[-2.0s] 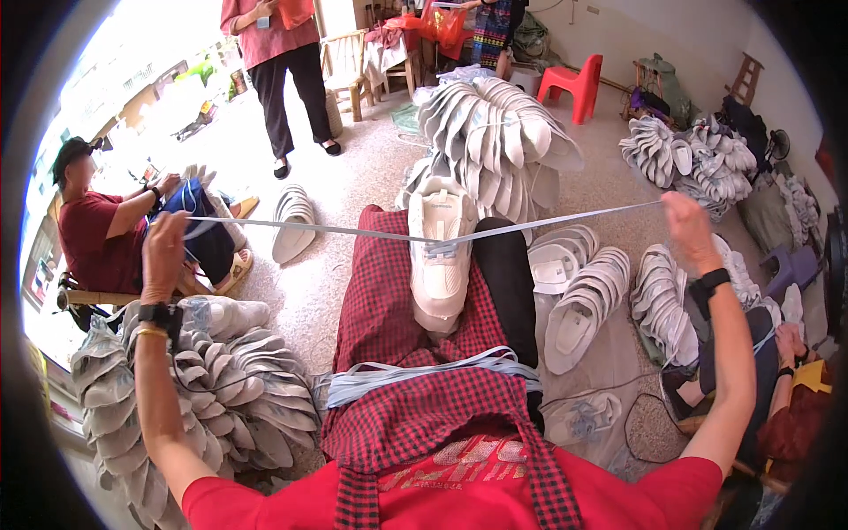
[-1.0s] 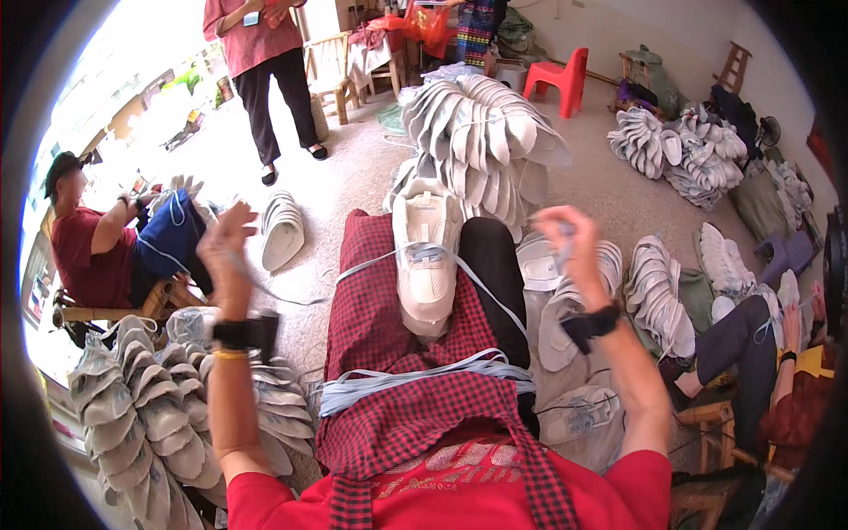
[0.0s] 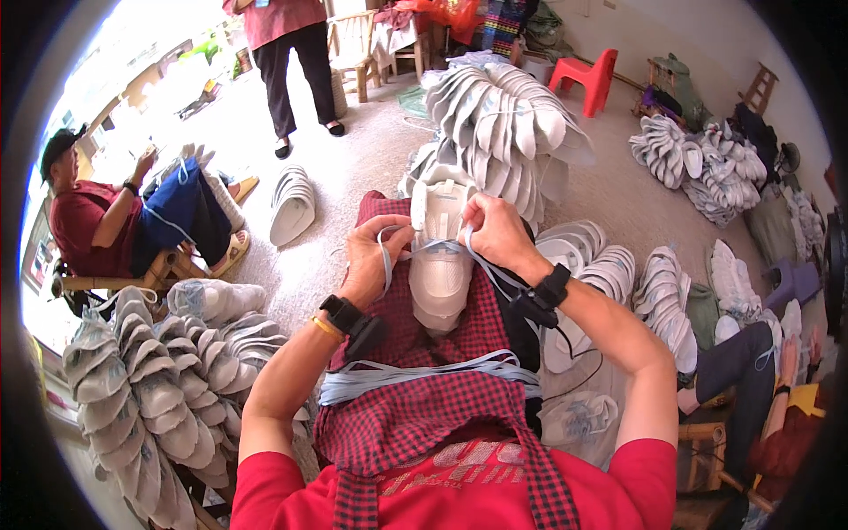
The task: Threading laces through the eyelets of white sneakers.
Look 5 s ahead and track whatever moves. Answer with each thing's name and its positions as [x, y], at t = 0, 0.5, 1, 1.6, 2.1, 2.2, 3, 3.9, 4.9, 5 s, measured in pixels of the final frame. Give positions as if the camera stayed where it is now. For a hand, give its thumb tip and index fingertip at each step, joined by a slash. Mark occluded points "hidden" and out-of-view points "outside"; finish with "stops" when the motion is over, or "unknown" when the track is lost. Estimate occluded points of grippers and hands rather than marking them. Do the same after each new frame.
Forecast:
light blue shoelace: [439, 246] [447, 247] [438, 251] [456, 235] [453, 238] [447, 240] [448, 240] [454, 250] [444, 238] [443, 239]
left hand: [413, 230]/[410, 223] [421, 238]/[429, 215] [409, 229]/[419, 225] [409, 208]/[420, 203] [409, 239]/[412, 238] [409, 243]/[414, 243] [410, 222]/[408, 220] [452, 231]/[453, 226] [355, 204]/[353, 201] [407, 218]/[404, 221]
right hand: [462, 234]/[469, 221] [482, 236]/[481, 223] [430, 224]/[433, 216] [661, 168]/[662, 163] [636, 224]/[632, 212] [581, 212]/[579, 211] [535, 202]/[526, 194] [469, 242]/[469, 218] [497, 234]/[482, 211] [489, 234]/[472, 205]

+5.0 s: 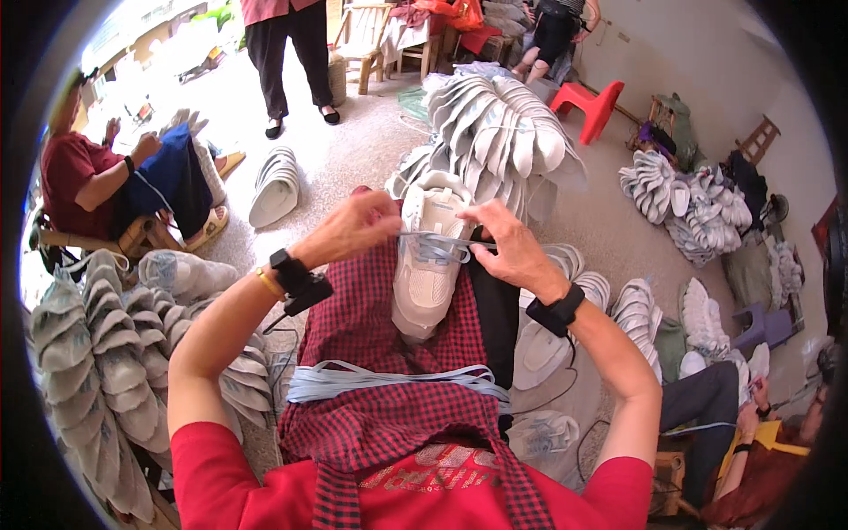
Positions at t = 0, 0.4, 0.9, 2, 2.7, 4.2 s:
left hand: [398, 220]/[393, 222] [351, 196]/[342, 202] [399, 224]/[396, 221] [400, 227]/[389, 227] [166, 160]/[173, 150] [397, 226]/[394, 224]
right hand: [477, 247]/[465, 216] [471, 251]/[459, 231] [472, 225]/[470, 221] [483, 241]/[485, 234] [702, 240]/[696, 229] [464, 237]/[469, 232]

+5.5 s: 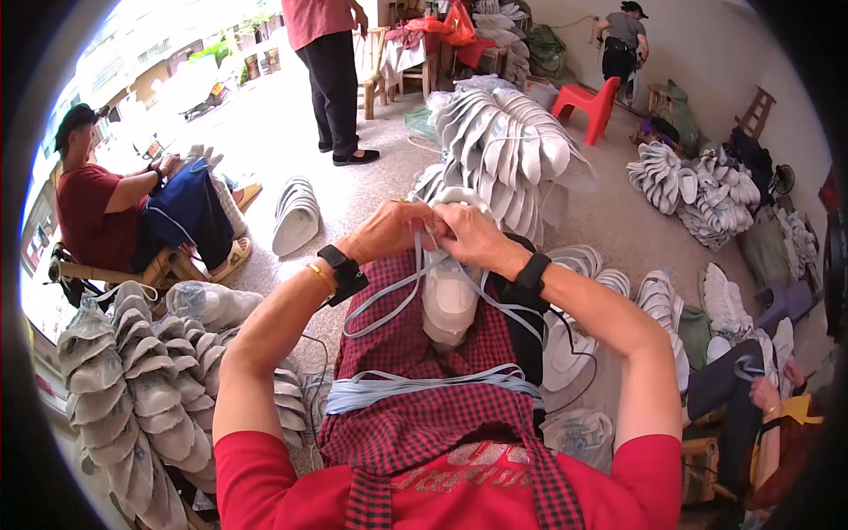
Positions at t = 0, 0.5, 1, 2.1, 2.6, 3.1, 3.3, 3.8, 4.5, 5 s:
light blue shoelace: [435, 262] [461, 261] [453, 262] [462, 266] [461, 266] [454, 263] [458, 265] [455, 263] [461, 266] [466, 265]
left hand: [429, 244]/[433, 229] [508, 219]/[509, 218] [444, 237]/[445, 232] [451, 246]/[450, 242] [451, 245]/[445, 243] [464, 218]/[452, 197] [478, 226]/[467, 193] [475, 228]/[471, 232] [444, 242]/[444, 240] [456, 241]/[462, 234]
right hand: [444, 236]/[444, 228] [530, 219]/[544, 216] [457, 220]/[460, 202] [462, 216]/[457, 208] [462, 217]/[460, 213] [472, 216]/[470, 204] [481, 213]/[472, 225] [485, 218]/[483, 224] [465, 214]/[466, 205] [476, 229]/[475, 207]

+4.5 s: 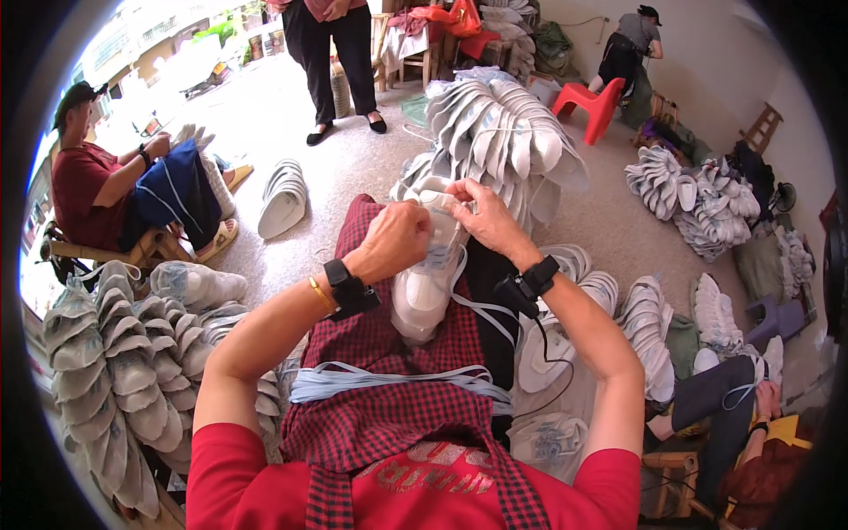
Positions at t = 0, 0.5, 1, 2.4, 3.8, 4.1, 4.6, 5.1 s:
light blue shoelace: [439, 258] [443, 258] [453, 278] [437, 249] [444, 260] [447, 259] [426, 245] [416, 255]
left hand: [422, 232]/[422, 230] [435, 232]/[441, 225] [435, 232]/[427, 216] [390, 237]/[398, 229] [433, 237]/[436, 235] [441, 238]/[443, 235] [298, 183]/[302, 179] [301, 192]/[303, 191]
right hand: [446, 204]/[449, 195] [456, 220]/[456, 198] [449, 226]/[445, 207] [593, 247]/[591, 236] [474, 235]/[468, 205] [461, 246]/[461, 214] [473, 232]/[461, 216] [340, 209]/[342, 192]

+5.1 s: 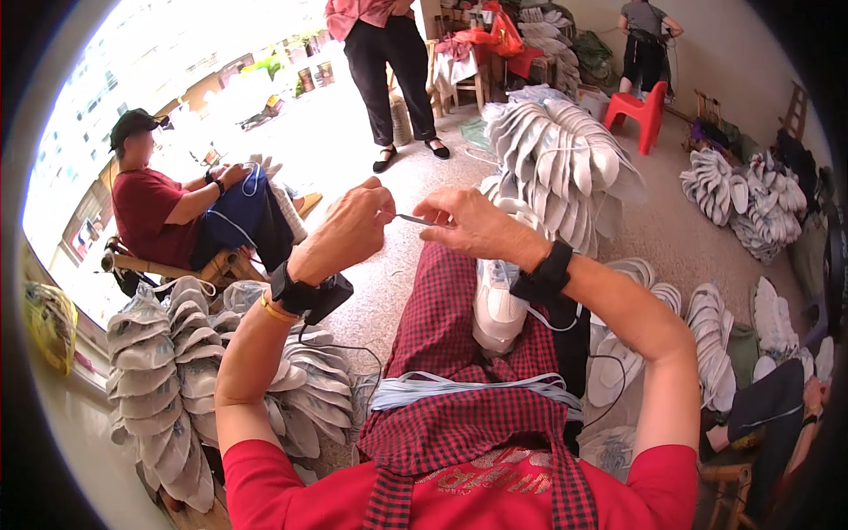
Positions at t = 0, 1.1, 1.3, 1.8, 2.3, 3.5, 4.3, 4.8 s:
light blue shoelace: [493, 270] [509, 265] [505, 265] [504, 271] [512, 281] [513, 285] [502, 279] [501, 274]
left hand: [384, 216]/[385, 215] [488, 217]/[486, 223] [479, 298]/[474, 294] [426, 304]/[432, 298] [514, 244]/[522, 213] [509, 254]/[513, 234] [498, 248]/[512, 223] [497, 253]/[497, 247]
right hand: [422, 230]/[421, 215] [534, 252]/[533, 248] [528, 245]/[528, 239] [531, 248]/[535, 246] [534, 248]/[541, 248] [532, 254]/[535, 253] [523, 257]/[522, 256] [520, 257]/[522, 258]

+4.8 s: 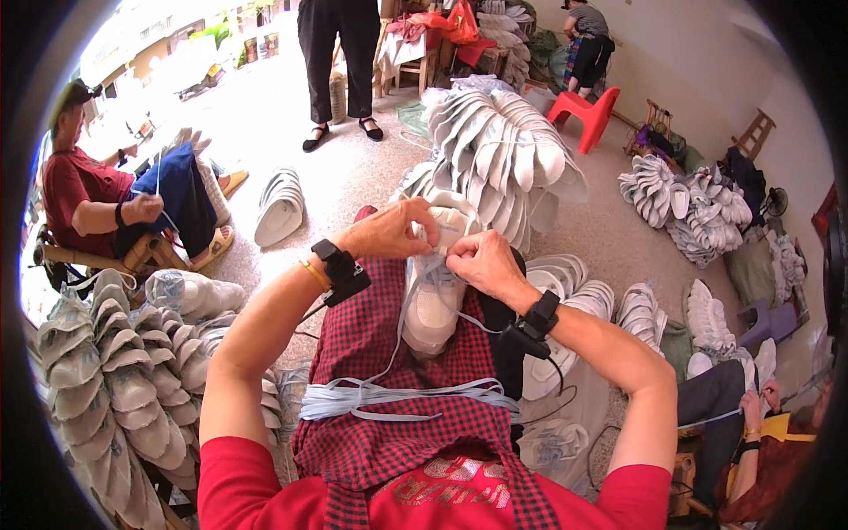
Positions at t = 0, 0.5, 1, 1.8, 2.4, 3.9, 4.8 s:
left hand: [430, 251]/[429, 244] [426, 257]/[427, 254] [426, 250]/[427, 246] [331, 214]/[325, 216] [237, 221]/[232, 221] [357, 228]/[355, 230] [403, 249]/[408, 234]
right hand: [454, 256]/[455, 256] [451, 266]/[453, 266] [455, 256]/[456, 256] [446, 254]/[440, 244] [532, 206]/[520, 223] [471, 261]/[470, 248] [489, 255]/[489, 250]

